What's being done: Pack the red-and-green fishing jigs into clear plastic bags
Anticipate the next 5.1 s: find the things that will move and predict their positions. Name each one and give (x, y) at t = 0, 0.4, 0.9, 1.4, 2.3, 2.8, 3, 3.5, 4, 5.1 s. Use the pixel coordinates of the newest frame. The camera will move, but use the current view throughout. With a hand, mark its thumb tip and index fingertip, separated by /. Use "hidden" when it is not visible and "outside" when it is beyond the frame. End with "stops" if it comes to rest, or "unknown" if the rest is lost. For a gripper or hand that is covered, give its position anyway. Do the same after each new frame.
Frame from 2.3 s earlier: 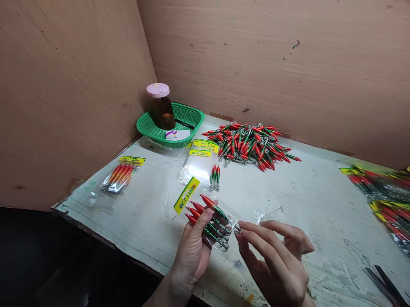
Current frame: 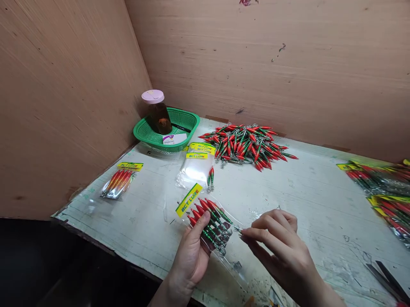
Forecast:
clear jig bag with yellow header: (206, 220) (225, 222) (252, 219) (253, 220) (251, 221) (251, 211) (251, 212) (254, 219) (254, 220) (254, 230)
red-and-green fishing jig: (211, 213) (232, 218) (257, 220) (258, 221) (256, 222) (257, 212) (257, 212) (259, 221) (258, 221) (259, 231)
red-and-green fishing jig: (220, 212) (240, 217) (263, 221) (263, 223) (261, 224) (261, 213) (261, 214) (263, 222) (263, 222) (263, 233)
left hand: (209, 212)/(207, 203) (234, 215)/(233, 212) (245, 241)/(246, 218) (242, 240)/(231, 218) (238, 248)/(237, 223) (235, 241)/(257, 225) (236, 238)/(259, 225) (237, 251)/(248, 257) (242, 253)/(244, 260) (236, 248)/(236, 258)
right hand: (249, 232)/(245, 239) (264, 242)/(260, 248) (266, 245)/(265, 258) (240, 256)/(235, 255) (339, 265)/(337, 259) (255, 241)/(248, 230) (252, 239)/(245, 229) (275, 270)/(262, 260) (279, 268)/(265, 264) (272, 260)/(269, 268)

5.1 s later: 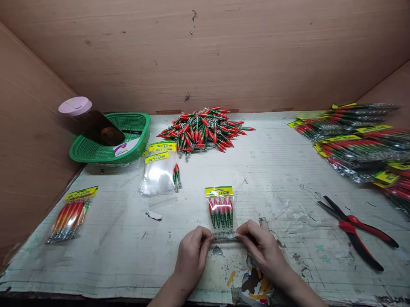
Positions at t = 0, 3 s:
left hand: (209, 236)/(210, 245) (190, 206)/(195, 202)
right hand: (241, 233)/(240, 241) (236, 190)/(231, 187)

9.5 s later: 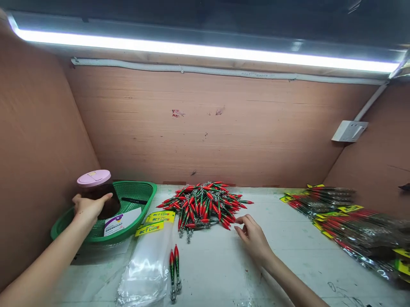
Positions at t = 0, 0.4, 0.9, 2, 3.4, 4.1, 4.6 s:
red-and-green fishing jig: hidden hidden (204, 187) (219, 304) (188, 273) stops
red-and-green fishing jig: hidden hidden (223, 201) outside (194, 266) stops
right hand: (236, 226)/(235, 229) (217, 210)/(220, 213) (221, 203)/(223, 206) (243, 285)/(236, 289) (209, 246)/(209, 246) (229, 262)/(237, 269) (233, 260)/(238, 268)

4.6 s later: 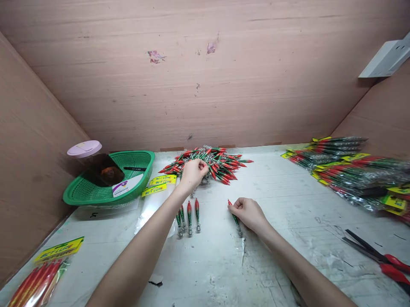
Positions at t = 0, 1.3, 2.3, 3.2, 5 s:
red-and-green fishing jig: (234, 217) (237, 211) (233, 213) (204, 220) (204, 220)
red-and-green fishing jig: (205, 170) (210, 183) (221, 213) (199, 216) (199, 216)
left hand: (207, 169)/(207, 170) (206, 177)/(207, 174) (220, 199)/(222, 188) (193, 190)/(195, 187) (220, 178)/(215, 177)
right hand: (231, 207)/(235, 213) (231, 202)/(239, 207) (229, 201)/(231, 208) (216, 189)/(210, 186) (223, 192)/(223, 193)

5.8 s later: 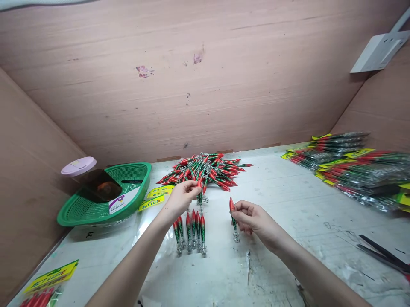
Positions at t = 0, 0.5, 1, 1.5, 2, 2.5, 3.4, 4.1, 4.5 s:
red-and-black pliers: (391, 258) (391, 258) (391, 258) (391, 258) (391, 258) outside outside outside outside
red-and-green fishing jig: (201, 193) (218, 222) (213, 227) (208, 227) hidden hidden (203, 237) stops
red-and-green fishing jig: (233, 217) (234, 224) (232, 224) (230, 227) (230, 236) (222, 232) outside outside outside
left hand: (201, 188)/(202, 190) (220, 212)/(224, 209) (212, 221)/(213, 217) (207, 220)/(206, 209) (231, 223)/(231, 224) (216, 216)/(220, 212) (238, 297)/(226, 285) outside/(212, 300) outside/(210, 297)
right hand: (229, 215)/(234, 215) (232, 222)/(231, 223) (229, 220)/(232, 224) (227, 222)/(231, 227) (231, 232)/(229, 233) outside outside outside outside

